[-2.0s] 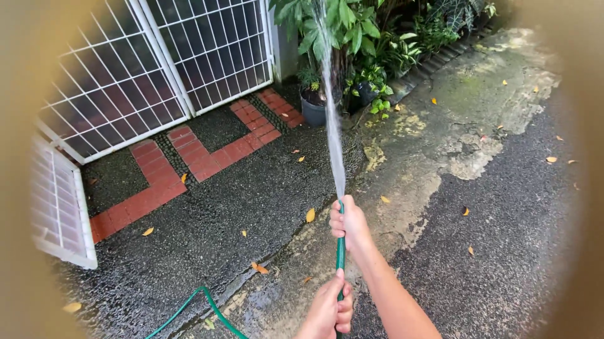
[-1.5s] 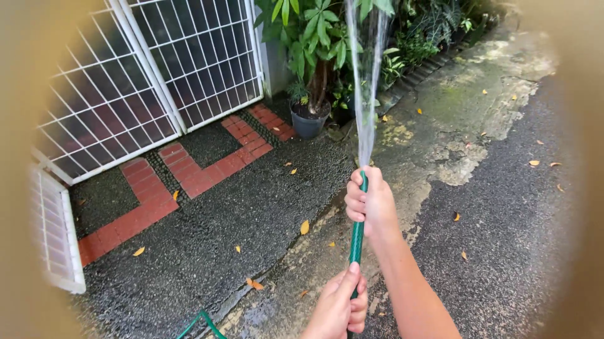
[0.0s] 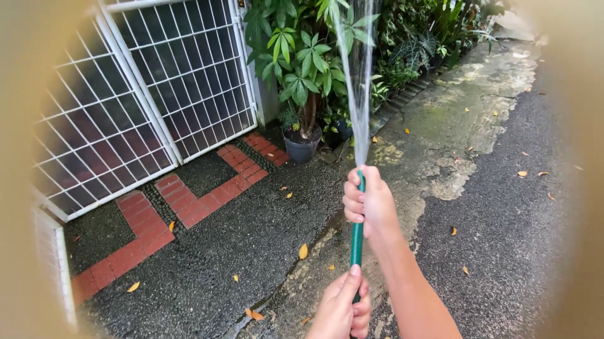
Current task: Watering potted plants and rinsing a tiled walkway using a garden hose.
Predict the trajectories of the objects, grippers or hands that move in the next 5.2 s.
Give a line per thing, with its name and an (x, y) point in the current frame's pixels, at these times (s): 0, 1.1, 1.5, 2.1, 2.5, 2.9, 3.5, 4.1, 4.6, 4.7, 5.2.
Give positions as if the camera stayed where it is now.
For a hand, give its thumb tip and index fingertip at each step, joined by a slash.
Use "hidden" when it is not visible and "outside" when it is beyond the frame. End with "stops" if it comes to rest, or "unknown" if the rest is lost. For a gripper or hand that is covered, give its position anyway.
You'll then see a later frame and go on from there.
green garden hose: (357, 244) (387, 243) (372, 229) (339, 206) (333, 198) (319, 201) (289, 208) (304, 215) (297, 227) (293, 228) (297, 224)
left hand: (353, 267)/(360, 292) (383, 262)/(385, 288) (367, 252)/(371, 279) (336, 226)/(344, 254) (329, 219)/(337, 248) (317, 222)/(327, 249) (292, 229)/(305, 255) (305, 235)/(314, 259) (299, 248)/(310, 270) stops
right hand: (362, 167)/(358, 184) (399, 172)/(396, 186) (383, 149)/(378, 167) (348, 121)/(345, 140) (341, 111)/(338, 131) (321, 114)/(319, 134) (273, 122)/(274, 142) (295, 136)/(295, 153) (283, 158)/(282, 173) (279, 159)/(277, 175) (292, 153)/(290, 169)

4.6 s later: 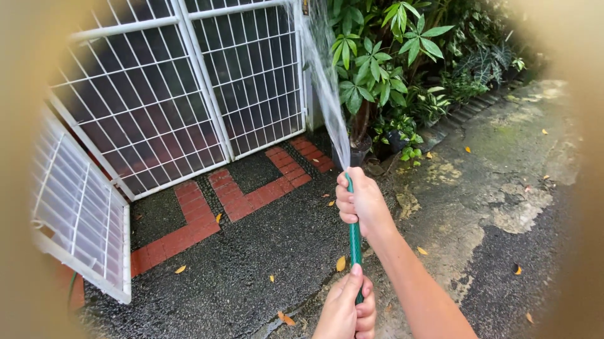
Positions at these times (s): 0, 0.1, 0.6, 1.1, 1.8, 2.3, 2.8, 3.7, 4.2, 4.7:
green garden hose: (355, 244) (351, 245) (354, 240) (446, 236) (542, 198) (499, 176) (526, 174) (561, 163) (578, 134) (575, 121)
left hand: (354, 266)/(364, 291) (351, 266)/(361, 292) (353, 264)/(360, 288) (437, 258)/(444, 281) (528, 218)/(541, 241) (493, 194)/(503, 209) (516, 194)/(527, 208) (548, 188)/(558, 204) (564, 156)/(573, 170) (568, 137)/(578, 152)
right hand: (348, 170)/(345, 186) (343, 171)/(340, 187) (357, 166)/(353, 183) (461, 166)/(454, 180) (553, 131)/(547, 145) (504, 131)/(500, 140) (527, 128)/(526, 136) (574, 110)/(571, 119) (592, 76)/(587, 88) (577, 71)/(575, 82)

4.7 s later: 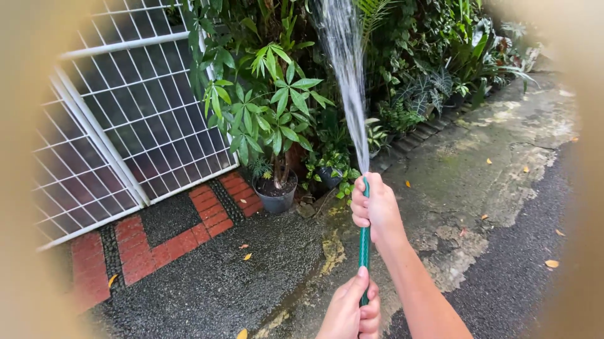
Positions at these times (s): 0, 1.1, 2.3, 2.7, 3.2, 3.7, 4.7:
green garden hose: (364, 248) (291, 218) (442, 205) (420, 189) (409, 188) (436, 184) (432, 219)
left hand: (361, 269)/(370, 295) (292, 241)/(303, 265) (436, 225)/(449, 244) (417, 209)/(429, 226) (407, 206)/(419, 223) (434, 201)/(445, 217) (431, 235)/(440, 250)
right hand: (367, 174)/(364, 190) (288, 139)/(285, 157) (440, 144)/(437, 157) (419, 133)/(415, 146) (402, 137)/(401, 148) (430, 135)/(428, 145) (425, 176)/(424, 187)

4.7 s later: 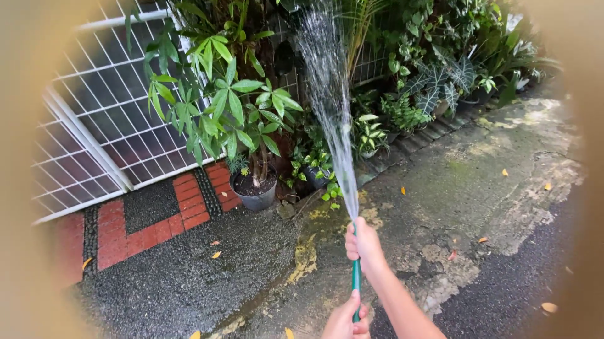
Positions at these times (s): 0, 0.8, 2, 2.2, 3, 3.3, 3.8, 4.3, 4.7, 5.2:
green garden hose: (356, 275) (380, 312) (377, 292) (379, 286) (383, 288) (399, 293) (425, 302) (423, 301) (392, 245) (375, 225)
left hand: (355, 292)/(361, 314) (379, 327)/outside (371, 310)/(373, 336) (373, 310)/(376, 334) (377, 309)/(379, 335) (390, 315)/outside (413, 322)/outside (413, 321)/outside (385, 267)/(390, 293) (369, 244)/(375, 274)
right hand: (357, 218)/(353, 233) (390, 259)/(383, 269) (387, 227)/(381, 240) (391, 217)/(384, 231) (401, 219)/(393, 233) (422, 223)/(415, 237) (466, 231)/(453, 245) (455, 228)/(443, 243) (412, 166)/(404, 184) (385, 149)/(380, 166)

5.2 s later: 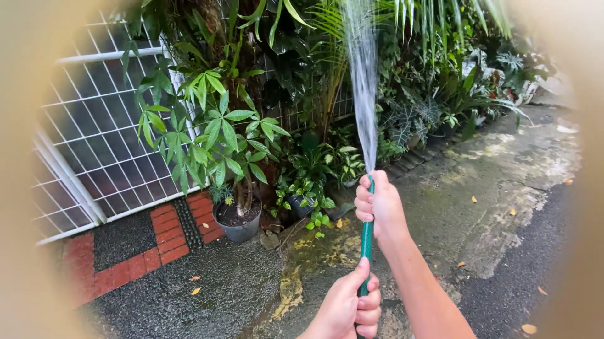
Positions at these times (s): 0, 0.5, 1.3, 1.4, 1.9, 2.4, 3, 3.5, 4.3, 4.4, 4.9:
green garden hose: (367, 241) (363, 238) (344, 232) (347, 225) (344, 208) (343, 197) (343, 195) (342, 197) (337, 193) (337, 184) (340, 182)
left hand: (363, 259)/(370, 288) (360, 258)/(365, 287) (341, 250)/(349, 280) (341, 244)/(349, 275) (338, 229)/(345, 261) (336, 219)/(344, 252) (336, 213)/(343, 244) (335, 217)/(342, 244) (329, 211)/(336, 240) (329, 203)/(336, 234) (332, 200)/(338, 231)
right hand: (372, 172)/(369, 187) (368, 165)/(365, 180) (348, 162)/(344, 176) (355, 149)/(351, 164) (357, 125)/(353, 144) (357, 112)/(352, 130) (362, 117)/(355, 133) (359, 125)/(353, 140) (358, 118)/(349, 134) (360, 104)/(351, 121) (367, 103)/(357, 120)

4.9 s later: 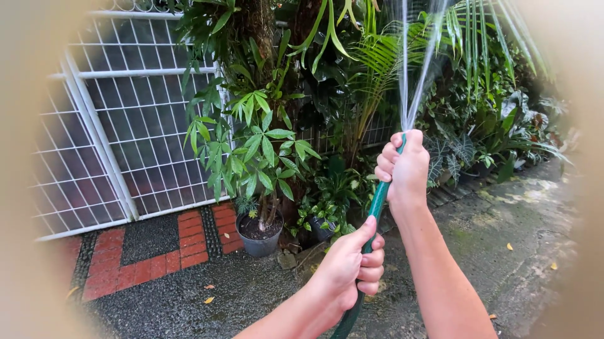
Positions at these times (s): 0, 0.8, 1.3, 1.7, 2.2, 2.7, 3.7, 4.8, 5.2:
green garden hose: (378, 201) (379, 203) (368, 218) (372, 222) (403, 237) (430, 273) (392, 256) (442, 273) (452, 268)
left hand: (370, 216)/(373, 247) (369, 220)/(371, 250) (361, 235)/(365, 262) (364, 239)/(369, 267) (393, 253)/(398, 283) (422, 288)/(429, 317) (384, 274)/(386, 296) (428, 296)/(430, 321) (437, 291)/(441, 314)
right hand: (411, 129)/(400, 144) (415, 131)/(401, 145) (387, 156)/(379, 169) (393, 158)/(384, 171) (431, 171)/(421, 183) (451, 211)/(442, 223) (414, 205)/(407, 214) (474, 215)/(464, 224) (482, 213)/(472, 221)

